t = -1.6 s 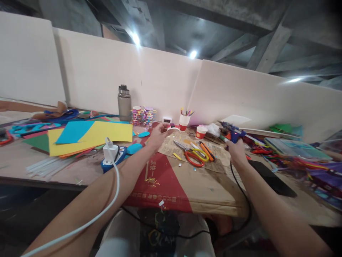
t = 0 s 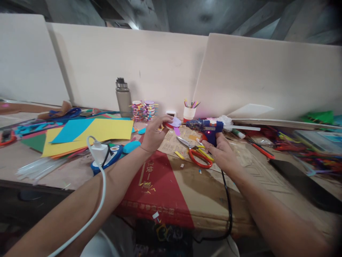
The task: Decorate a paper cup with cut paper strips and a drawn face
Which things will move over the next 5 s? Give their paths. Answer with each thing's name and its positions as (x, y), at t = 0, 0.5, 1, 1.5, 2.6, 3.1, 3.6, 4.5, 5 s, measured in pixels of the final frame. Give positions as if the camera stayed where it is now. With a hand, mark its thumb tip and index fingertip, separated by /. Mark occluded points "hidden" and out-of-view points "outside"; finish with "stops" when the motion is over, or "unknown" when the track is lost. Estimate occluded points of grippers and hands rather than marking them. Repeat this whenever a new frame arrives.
blue hot glue gun: (208, 128) (208, 128) (207, 128) (207, 129) (242, 139) (238, 149) stops
short red and white paper cup with purple strips: (173, 124) (173, 124) (173, 124) (173, 125) (169, 119) (168, 119) (170, 123) (173, 128) (176, 130)
yellow paper strip: hidden hidden hidden hidden hidden hidden hidden (180, 155) (184, 144)
left hand: (171, 126)/(173, 124) (171, 126)/(173, 124) (169, 126)/(173, 125) (169, 126)/(174, 126) (170, 122)/(165, 119) (169, 123)/(165, 119) (173, 125)/(169, 122) (178, 131)/(173, 126) (176, 133)/(175, 128)
right hand: (202, 139)/(202, 133) (202, 139)/(202, 130) (204, 141)/(202, 134) (204, 142)/(202, 133) (230, 142)/(231, 143) (205, 145)/(205, 146) (181, 157)/(181, 159) (182, 153)/(182, 154) (184, 147)/(181, 145)

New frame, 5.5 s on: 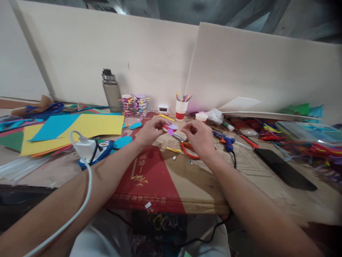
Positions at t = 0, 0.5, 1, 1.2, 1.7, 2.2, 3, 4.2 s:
left hand: (170, 130)/(169, 126) (171, 132)/(171, 127) (174, 133)/(170, 128) (175, 133)/(170, 129) (176, 134)/(173, 131) stops
right hand: (182, 129)/(183, 131) (182, 131)/(179, 133) (179, 131)/(177, 127) (180, 130)/(177, 126) (181, 127)/(180, 133) stops

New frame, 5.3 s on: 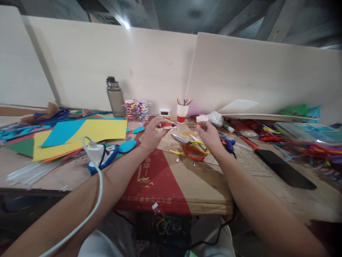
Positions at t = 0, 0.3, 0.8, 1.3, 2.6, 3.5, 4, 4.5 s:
blue hot glue gun: (228, 142) (219, 137) (224, 140) (233, 122) (196, 129) (196, 131) (212, 124) (232, 137)
left hand: (171, 128)/(170, 124) (170, 128)/(173, 128) (167, 129)/(173, 126) (165, 129)/(169, 129) (162, 127)/(166, 127) (164, 127)/(168, 130) (163, 127)/(166, 126) (165, 125)/(164, 121)
right hand: (196, 126)/(197, 124) (212, 137)/(219, 133) (225, 146)/(227, 142) (224, 133)/(225, 131) (195, 140)/(194, 129) (195, 141)/(192, 132) (208, 136)/(207, 131) (227, 141)/(228, 142)

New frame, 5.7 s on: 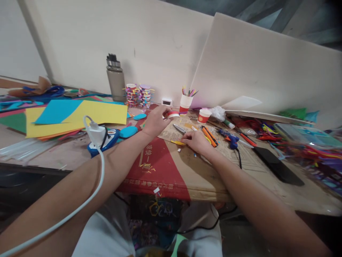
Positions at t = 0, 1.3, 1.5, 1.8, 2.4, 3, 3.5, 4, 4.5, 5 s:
short red and white paper cup with purple strips: (172, 114) (173, 116) (173, 117) (171, 117) (177, 121) (178, 122) (178, 121) (178, 119) (182, 123) (180, 125)
yellow paper strip: (178, 143) (178, 143) (177, 142) (183, 135) (189, 120) (185, 122) hidden hidden hidden hidden
left hand: (172, 118)/(171, 114) (172, 120)/(172, 116) (172, 120)/(172, 116) (167, 118)/(171, 115) (170, 121)/(176, 122) (172, 122)/(177, 122) (171, 122)/(178, 121) (181, 122)/(179, 116) (181, 114)/(179, 118) (180, 114)/(176, 118)
right hand: (181, 141)/(181, 143) (183, 143)/(180, 142) (183, 144)/(180, 143) (187, 138)/(183, 138) (193, 120)/(192, 121) (186, 124)/(184, 123) (185, 124)/(182, 124) (185, 123)/(194, 111) (183, 124)/(189, 122) (180, 128)/(187, 123)

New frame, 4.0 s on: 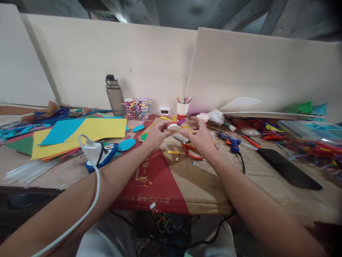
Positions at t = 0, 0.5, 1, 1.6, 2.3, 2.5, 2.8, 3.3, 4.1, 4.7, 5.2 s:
short red and white paper cup with purple strips: (174, 128) (177, 132) (175, 134) (175, 134) (176, 134) (176, 135) (176, 135) (176, 136) stops
left hand: (176, 131)/(175, 125) (175, 124)/(175, 127) (174, 123)/(171, 127) (173, 124)/(170, 126) (172, 124)/(173, 128) (173, 124)/(172, 129) (172, 124)/(171, 128) (171, 123)/(171, 128) (166, 117)/(170, 127) (173, 129)/(171, 127) (177, 128)/(176, 131)
right hand: (181, 131)/(189, 118) (178, 133)/(185, 130) (176, 137)/(183, 131) (176, 137)/(182, 131) (176, 137)/(183, 131) (176, 137)/(184, 131) (177, 138)/(183, 130) (177, 138)/(183, 132) (178, 138)/(184, 131) stops

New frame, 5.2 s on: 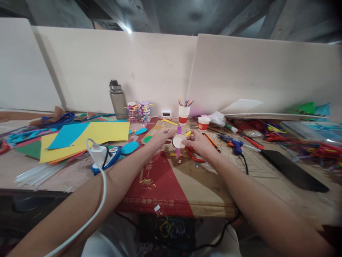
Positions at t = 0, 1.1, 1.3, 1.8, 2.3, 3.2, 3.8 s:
short red and white paper cup with purple strips: (179, 141) (180, 140) (180, 140) (180, 139) (181, 136) (181, 133) (172, 124)
yellow paper strip: (188, 133) (188, 132) (188, 132) (189, 131) (189, 129) (191, 129) (176, 113)
yellow paper strip: (172, 133) (172, 132) (172, 132) (173, 130) (173, 128) (174, 126) (162, 120)
left hand: (180, 130)/(179, 133) (182, 137)/(176, 128) (182, 137)/(176, 128) (183, 138)/(176, 139) (183, 138)/(178, 136) (183, 135)/(175, 124) (175, 127)/(168, 127)
right hand: (182, 142)/(185, 133) (182, 141)/(186, 131) (182, 141)/(186, 131) (182, 140)/(186, 131) (183, 137)/(188, 129) (183, 136)/(187, 126) (184, 137)/(188, 132)

